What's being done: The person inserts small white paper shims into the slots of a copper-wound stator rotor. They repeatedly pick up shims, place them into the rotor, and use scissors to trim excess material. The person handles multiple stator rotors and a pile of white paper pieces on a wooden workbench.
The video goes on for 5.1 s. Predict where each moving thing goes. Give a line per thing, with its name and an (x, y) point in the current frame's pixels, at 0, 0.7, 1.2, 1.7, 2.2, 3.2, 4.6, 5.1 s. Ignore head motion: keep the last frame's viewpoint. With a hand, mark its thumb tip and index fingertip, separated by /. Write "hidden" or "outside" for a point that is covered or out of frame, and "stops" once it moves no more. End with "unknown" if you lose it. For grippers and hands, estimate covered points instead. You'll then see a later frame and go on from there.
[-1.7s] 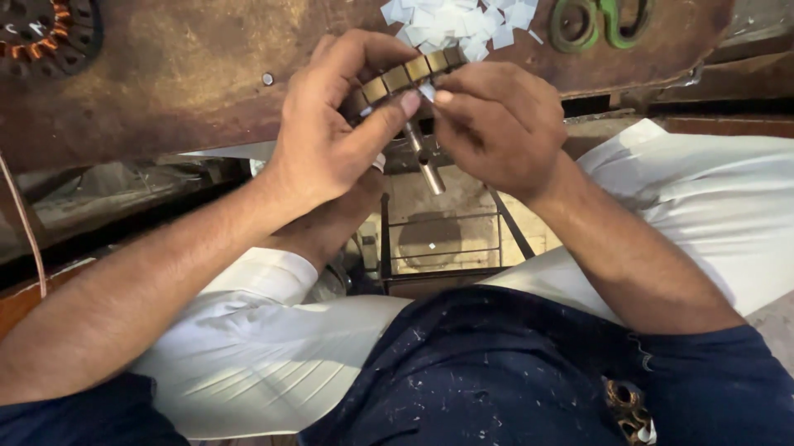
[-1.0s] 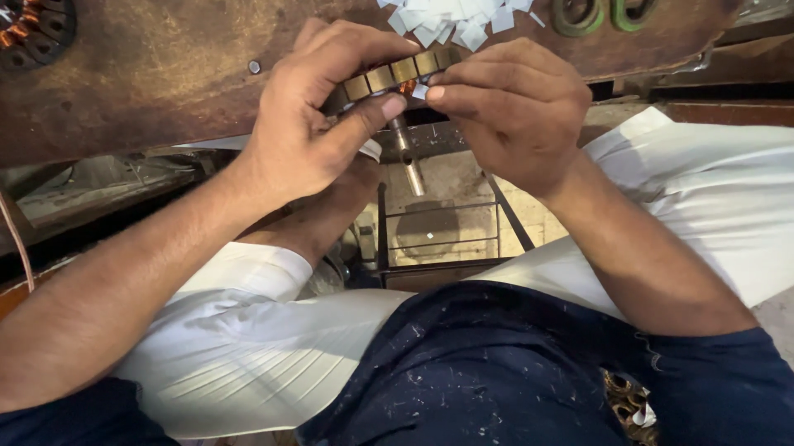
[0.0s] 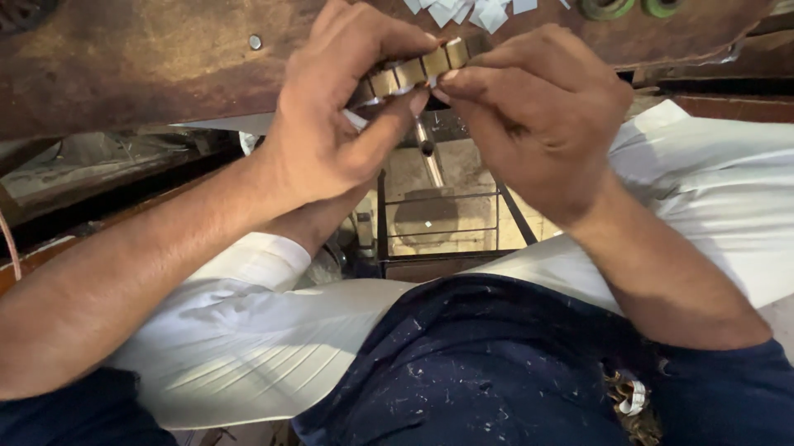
copper-wound stator with steel shaft: (409, 72) (407, 116) (405, 115) (413, 113) (427, 49) (416, 27) (412, 63) (418, 53)
small white paper shim: (432, 82) hidden hidden hidden hidden (462, 24) (451, 105) (443, 77)
left hand: (406, 100)/(416, 52) (398, 172)/(403, 115) (409, 181)/(403, 120) (423, 163)/(415, 100) (421, 85)/(421, 37) (430, 96)/outside (419, 81)/(437, 36) (421, 82)/(428, 41)
right hand: (455, 90)/(456, 81) (434, 140)/(444, 107) (448, 130)/(442, 112) (461, 120)/(451, 85) (442, 75)/(461, 59) (462, 39)/(472, 21) (467, 94)/(466, 95) (458, 85)/(454, 85)

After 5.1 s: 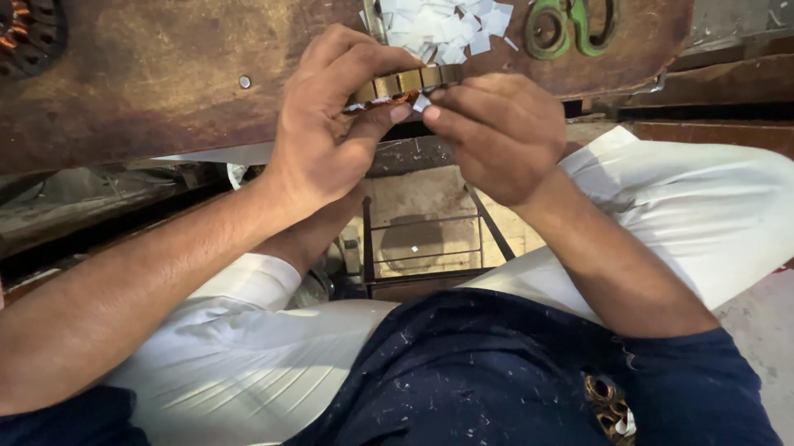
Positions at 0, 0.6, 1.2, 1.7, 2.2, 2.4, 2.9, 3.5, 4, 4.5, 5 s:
copper-wound stator with steel shaft: (399, 84) (391, 85) (385, 84) (396, 82) (403, 114) (400, 121) (403, 110) (377, 94) (393, 82) (377, 81) (367, 81)
left hand: (403, 109)/(408, 74) (397, 101)/(394, 74) (394, 99)/(394, 77) (394, 101)/(401, 71) (399, 159)/(395, 98) (396, 175)/(393, 114) (405, 163)/(402, 104) (342, 119)/(359, 59) (344, 105)/(357, 56) (365, 103)/(380, 52) (366, 102)/(385, 65)
right hand: (436, 111)/(432, 111) (435, 109)/(427, 99) (427, 101)/(420, 99) (442, 89)/(451, 88) (433, 131)/(441, 85) (438, 146)/(447, 107) (441, 144)/(444, 107) (408, 121)/(410, 50) (409, 100)/(417, 32) (416, 86)/(427, 74) (410, 92)/(417, 82)

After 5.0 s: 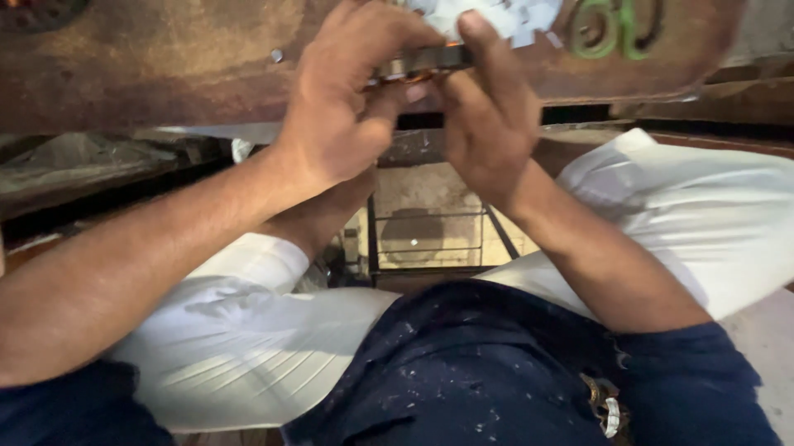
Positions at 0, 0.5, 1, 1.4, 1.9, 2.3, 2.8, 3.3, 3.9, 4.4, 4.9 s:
copper-wound stator with steel shaft: (419, 62) (368, 23) (315, 55) stops
green-handled scissors: (613, 25) (613, 25) (613, 25) (613, 25) (613, 25) outside (455, 101) (448, 93) outside stops
small white paper shim: hidden (525, 9) (472, 47) outside outside outside outside outside (459, 33) (461, 30) (462, 43)
left hand: (395, 90)/(422, 52) (366, 15)/outside (465, 61)/(443, 34) outside (432, 15)/outside (424, 12)/outside (419, 2)/outside (418, 8)/outside (431, 58)/(446, 44) (442, 45)/(447, 37) (443, 58)/(447, 51)
right hand: (438, 83)/(449, 73) (501, 89)/(520, 28) (494, 85)/(494, 52) (490, 85)/(493, 63) (463, 1)/outside (590, 37)/outside (431, 175)/(473, 54) (424, 173)/(467, 44) (528, 48)/(513, 43) (495, 39)/(475, 24) (481, 49)/(468, 36)

